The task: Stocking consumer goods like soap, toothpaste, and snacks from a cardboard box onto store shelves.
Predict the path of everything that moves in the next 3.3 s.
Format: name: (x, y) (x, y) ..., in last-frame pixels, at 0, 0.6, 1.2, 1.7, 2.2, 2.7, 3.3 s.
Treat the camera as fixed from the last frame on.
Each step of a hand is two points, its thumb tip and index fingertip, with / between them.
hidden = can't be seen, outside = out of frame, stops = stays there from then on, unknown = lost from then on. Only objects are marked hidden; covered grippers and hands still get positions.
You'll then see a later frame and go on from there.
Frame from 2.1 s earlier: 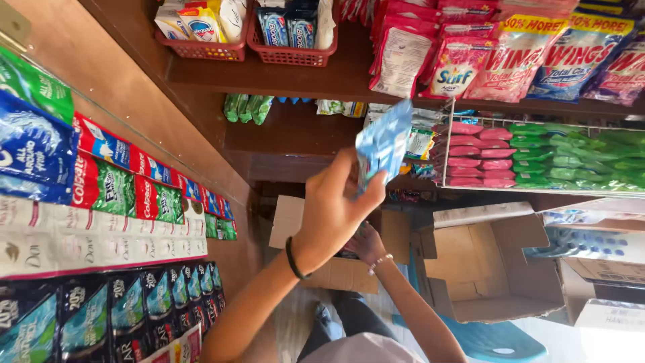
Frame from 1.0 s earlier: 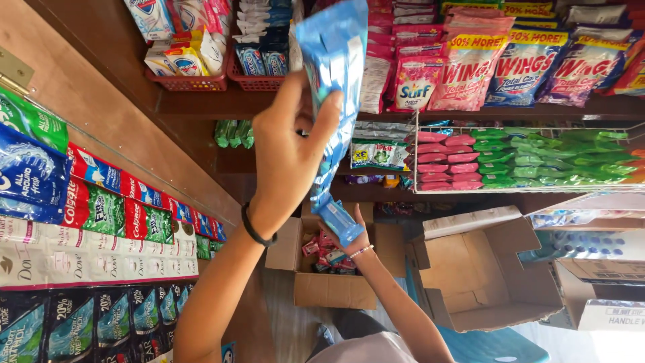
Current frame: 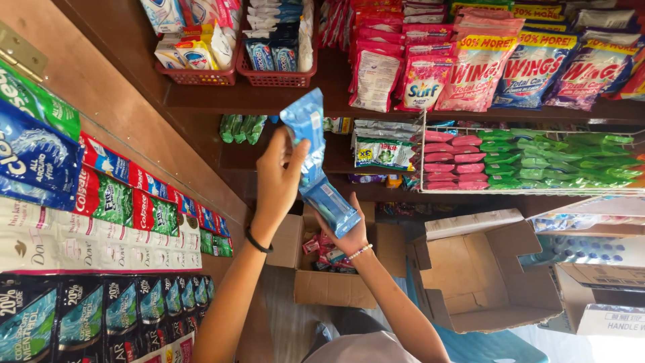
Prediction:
strip of blue soap packets: (314, 169) (338, 198) (327, 205) (315, 214) (302, 166) (300, 143) (300, 145)
left hand: (304, 142)/(301, 136) (358, 230)/(354, 209) (320, 205)/(307, 194) (287, 213)/(301, 207) (281, 168)/(290, 163) (278, 144)/(286, 141) (276, 146)/(276, 146)
right hand: (354, 194)/(323, 193) (359, 194)/(329, 191) (358, 189)/(331, 185) (339, 197)/(332, 194) (323, 157)/(320, 155) (319, 138)/(316, 134) (317, 143)/(319, 140)

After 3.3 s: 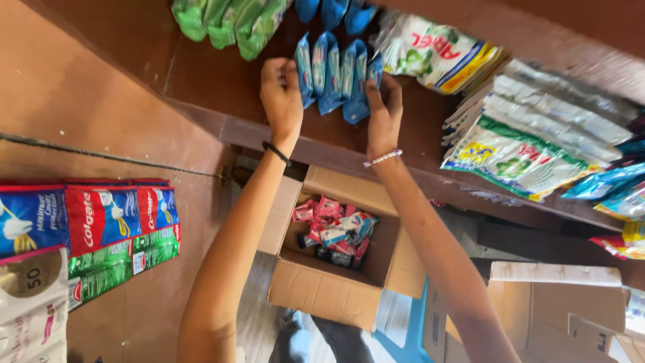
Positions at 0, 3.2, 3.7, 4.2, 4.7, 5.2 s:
strip of blue soap packets: (339, 76) (334, 45) (348, 43) hidden hidden hidden
left hand: (291, 61)/(290, 63) (330, 75)/(329, 53) (321, 73)/(313, 43) (350, 154)/(351, 139) (328, 282)/(321, 266) (328, 281)/(323, 268)
right hand: (373, 85)/(378, 78) (367, 33)/(363, 34) (353, 64)/(368, 36) (371, 188)/(386, 172) (352, 260)/(353, 254) (331, 216)/(334, 198)

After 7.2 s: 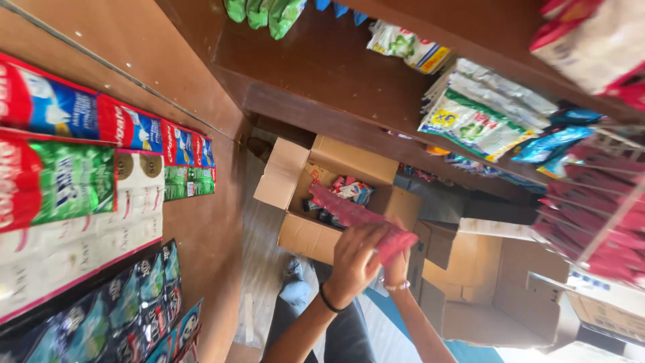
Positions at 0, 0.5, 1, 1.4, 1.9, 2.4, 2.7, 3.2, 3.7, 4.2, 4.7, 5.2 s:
strip of pink soap packets: (363, 219) hidden hidden hidden hidden hidden hidden hidden hidden hidden (383, 121) (354, 46)
right hand: (387, 242)/(387, 227) (408, 229)/(398, 211) (403, 213)/(383, 195) (404, 225)/(376, 213) (405, 226)/(378, 205) (417, 257)/(375, 238) (424, 254)/(401, 230) (444, 270)/(405, 238) (461, 337)/(500, 259) (385, 248)/(409, 202) (362, 156)/(384, 121) (364, 71)/(375, 41)

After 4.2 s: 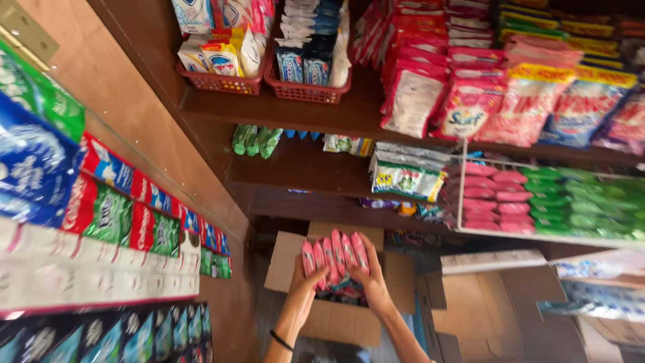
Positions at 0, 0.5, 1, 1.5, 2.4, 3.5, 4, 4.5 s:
strip of pink soap packets: (335, 257) (316, 206) (306, 162) (310, 169) (296, 159) hidden hidden hidden
left hand: (325, 267)/(316, 249) (296, 213)/(298, 208) (289, 157)/(291, 162) (291, 168)/(284, 171) (299, 164)/(274, 154) (345, 321)/(341, 305) (343, 321)/(339, 310) (343, 321)/(339, 311)
right hand: (352, 267)/(359, 234) (331, 220)/(340, 195) (322, 170)/(324, 152) (318, 192)/(335, 165) (305, 169)/(318, 149) (366, 304)/(367, 300) (357, 307)/(358, 294) (356, 301)/(360, 294)

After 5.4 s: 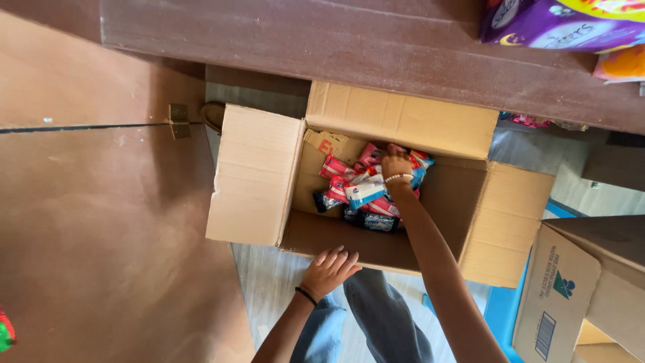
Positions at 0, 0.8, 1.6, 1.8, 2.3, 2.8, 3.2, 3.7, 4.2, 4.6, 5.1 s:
strip of pink soap packets: (377, 155) (408, 166) (404, 247) (407, 322) outside outside outside hidden hidden hidden hidden
left hand: (359, 267)/(355, 252) (369, 246)/(361, 234) (389, 305)/(385, 267) outside/(379, 318) unknown
right hand: (387, 158)/(390, 151) (420, 173)/(421, 157) (460, 310)/(450, 302) outside/(476, 360) outside/(430, 361) (498, 255)/(438, 252) (457, 241)/(416, 223) (500, 307)/(433, 280) (536, 315)/(415, 283) outside/(388, 332) outside

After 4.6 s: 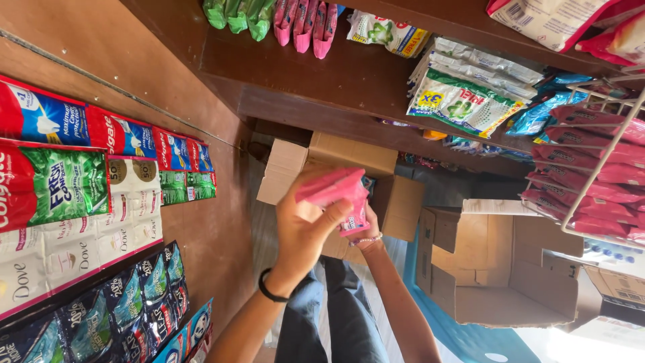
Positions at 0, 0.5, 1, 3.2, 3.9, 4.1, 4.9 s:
strip of pink soap packets: (341, 200) (342, 205) (342, 206) (325, 41) (326, 36) (323, 41) hidden
left hand: (349, 206)/(341, 173) (352, 212)/(343, 184) (341, 209)/(332, 191) unknown
right hand: (370, 196)/(345, 190) (358, 205)/(336, 195) (365, 202)/(344, 196) (324, 35)/(343, 10) (323, 39)/(352, 10) (327, 53)/(354, 20) (364, 223)/(366, 221)

